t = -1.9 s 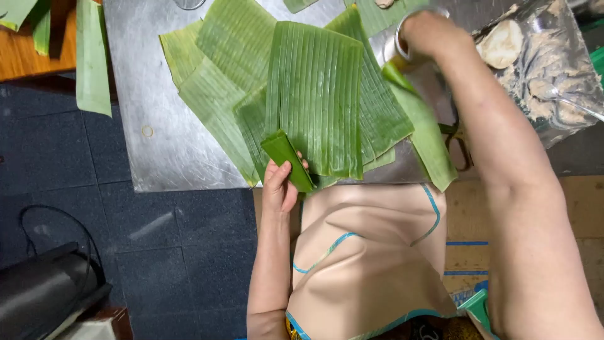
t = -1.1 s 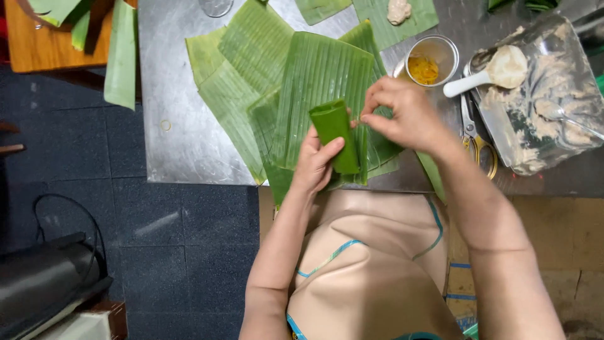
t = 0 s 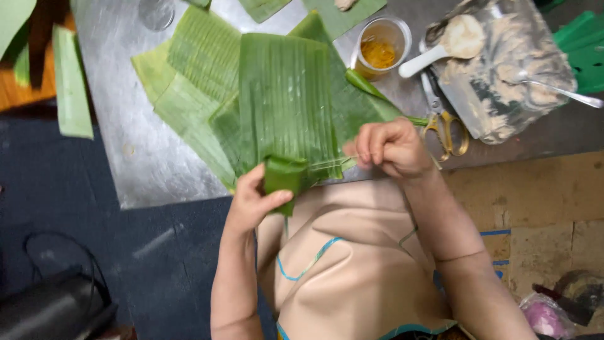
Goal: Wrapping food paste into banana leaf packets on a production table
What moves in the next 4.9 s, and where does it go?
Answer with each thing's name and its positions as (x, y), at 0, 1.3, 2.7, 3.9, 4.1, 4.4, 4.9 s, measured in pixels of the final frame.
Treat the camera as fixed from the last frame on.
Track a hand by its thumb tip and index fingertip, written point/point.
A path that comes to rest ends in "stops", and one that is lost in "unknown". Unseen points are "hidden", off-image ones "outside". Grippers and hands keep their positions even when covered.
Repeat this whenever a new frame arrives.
folded banana leaf packet: (284, 181) (355, 103) hidden hidden hidden hidden hidden
yellow rubber band: (326, 164) (355, 105) hidden hidden hidden hidden hidden
ribbed green banana leaf sheet: (286, 102) (286, 102) (286, 102) (260, 92) (102, 112) (92, 125) (146, 118)
large dark banana leaf wrapper: (349, 109) (349, 109) (349, 109) (349, 109) (349, 109) (264, 130) (265, 122)
left hand: (291, 197)/(285, 170) (309, 124)/(308, 107) (174, 235)/(166, 226) (212, 105)/(209, 95) (69, 137)/(56, 122) (125, 157)/(127, 132) (199, 146)/(195, 120)
right hand: (367, 156)/(377, 164) (367, 118)/(363, 119) (261, 198)/(254, 196) (301, 74)/(324, 45) (301, 71)/(308, 36) (307, 62)/(278, 28) (326, 62)/(330, 54)

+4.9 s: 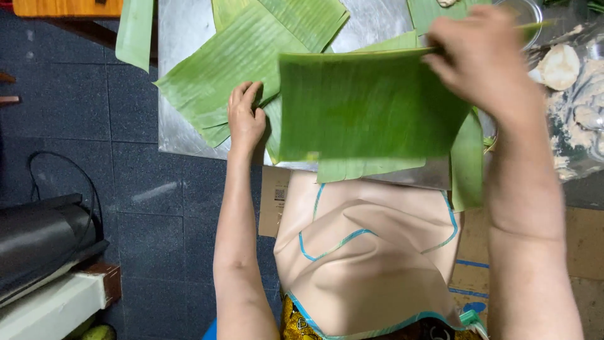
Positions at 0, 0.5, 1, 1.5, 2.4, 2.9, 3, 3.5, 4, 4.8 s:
ribbed green banana leaf sheet: (231, 68) (226, 124) stops
large dark banana leaf wrapper: (370, 104) (325, 101) (331, 104) (317, 97) stops
torn banana leaf strip: hidden hidden hidden (383, 97) (459, 83) (228, 61) stops
left hand: (253, 110)/(257, 83) (225, 146)/(253, 130) (316, 112)/(314, 88) (350, 91)/(355, 71) (282, 96)/(280, 76) (286, 96)/(276, 72) (317, 89)/(312, 62) (343, 83)/(336, 55) (342, 76)/(334, 50) (314, 97)/(311, 71)
right hand: (427, 58)/(438, 51) (375, 167)/(373, 165) (408, 133)/(423, 114) (391, 103)/(391, 107) (441, 128)/(449, 93) (354, 97)/(353, 82) (384, 132)/(384, 122) (388, 163)/(385, 168) (367, 208)/(372, 217) (424, 264)/(424, 265)

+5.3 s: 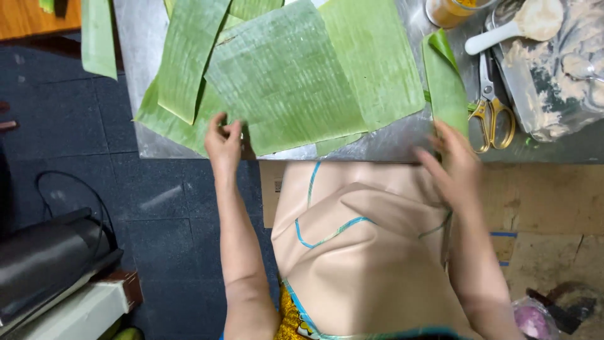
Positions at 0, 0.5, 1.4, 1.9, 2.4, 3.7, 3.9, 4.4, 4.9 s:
large dark banana leaf wrapper: (286, 80) (310, 79) (314, 55) stops
small banana leaf with paste: hidden hidden outside outside outside (327, 102) (326, 95) (311, 98) (308, 112)
left hand: (238, 122)/(224, 113) (254, 118)/(245, 108) (311, 111)/(304, 85) (310, 107)/(304, 80) (314, 98)/(307, 73) (292, 107)/(294, 112) (293, 95)/(293, 104) (278, 82)/(284, 87) (268, 83)/(281, 88)
right hand: (421, 152)/(435, 123) (374, 136)/(382, 133) outside outside outside (354, 95)/(355, 95) (350, 86)/(354, 80) (326, 113)/(318, 92) (320, 127)/(315, 111)

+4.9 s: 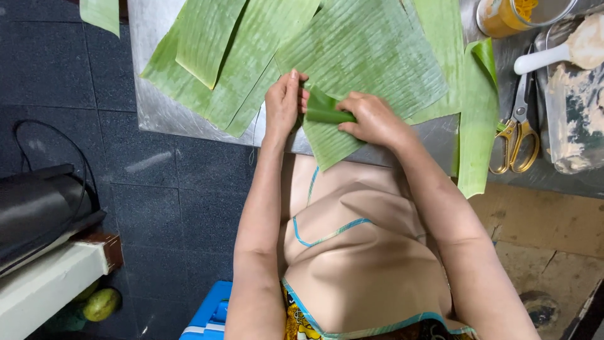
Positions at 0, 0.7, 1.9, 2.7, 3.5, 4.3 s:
large dark banana leaf wrapper: (363, 61) (355, 71) (349, 72) (358, 71) (364, 65) (343, 57)
small banana leaf with paste: (328, 108) (321, 126) hidden hidden hidden hidden
left hand: (294, 73)/(306, 79) (322, 157)/(324, 150) (296, 92)/(299, 75) (320, 118)/(324, 110) (343, 131)/(345, 105) (347, 127)/(342, 99)
right hand: (341, 128)/(338, 109) (332, 138)/(329, 126) (339, 124)/(333, 116) (335, 127)/(330, 111) (374, 116)/(377, 97) (371, 94)/(377, 81)

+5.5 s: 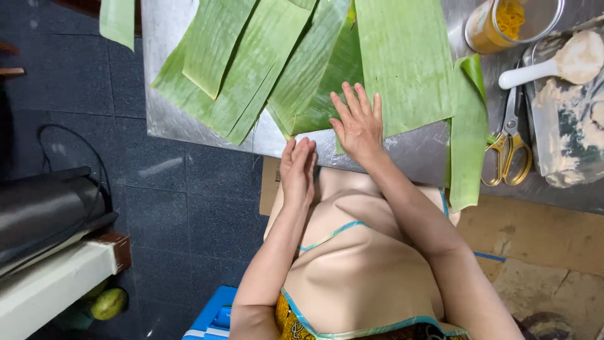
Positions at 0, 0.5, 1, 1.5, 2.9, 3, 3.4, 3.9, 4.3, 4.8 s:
large dark banana leaf wrapper: (323, 85) (325, 83) (326, 88) (330, 88) (328, 102) stops
left hand: (304, 143)/(291, 139) (309, 109)/(302, 113) (313, 121)/(310, 122) (335, 128)/(333, 104) (328, 143)/(333, 124) (328, 141)/(333, 123) (320, 120)/(321, 100) (312, 113)/(312, 102) (320, 123)/(302, 104) (324, 121)/(310, 102)
right hand: (329, 118)/(331, 94) (331, 121)/(334, 99) (331, 125)/(335, 102) (335, 127)/(335, 106) (350, 135)/(343, 125) (352, 131)/(344, 123) (352, 117)/(345, 108) (347, 108)/(342, 101) (345, 121)/(340, 110) (340, 107)/(336, 101)

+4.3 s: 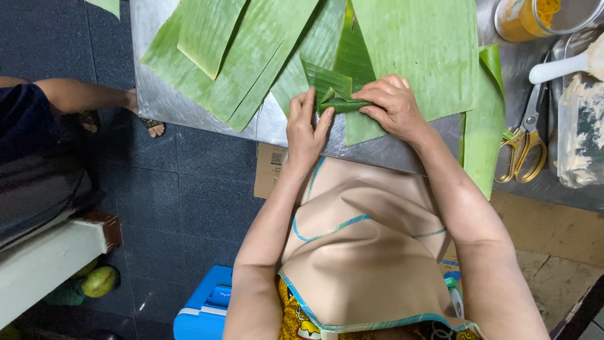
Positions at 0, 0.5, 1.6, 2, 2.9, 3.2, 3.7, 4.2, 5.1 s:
large dark banana leaf wrapper: (338, 91) (338, 90) (344, 89) (345, 91) (350, 63) (343, 61) (335, 55) (316, 86) (329, 110)
left hand: (330, 110)/(312, 89) (335, 109)/(322, 87) (340, 109)/(322, 83) (339, 112)/(325, 87) (329, 49)/(325, 47) (327, 42)/(322, 46) (327, 76)/(320, 66) (308, 75)/(307, 66) (337, 96)/(345, 79)
right hand: (359, 110)/(354, 97) (354, 94)/(349, 87) (365, 84)/(366, 74) (361, 101)/(360, 86) (369, 51)/(371, 44) (359, 64)/(355, 51) (349, 65)/(344, 46) (327, 133)/(325, 117) (356, 140)/(340, 127)

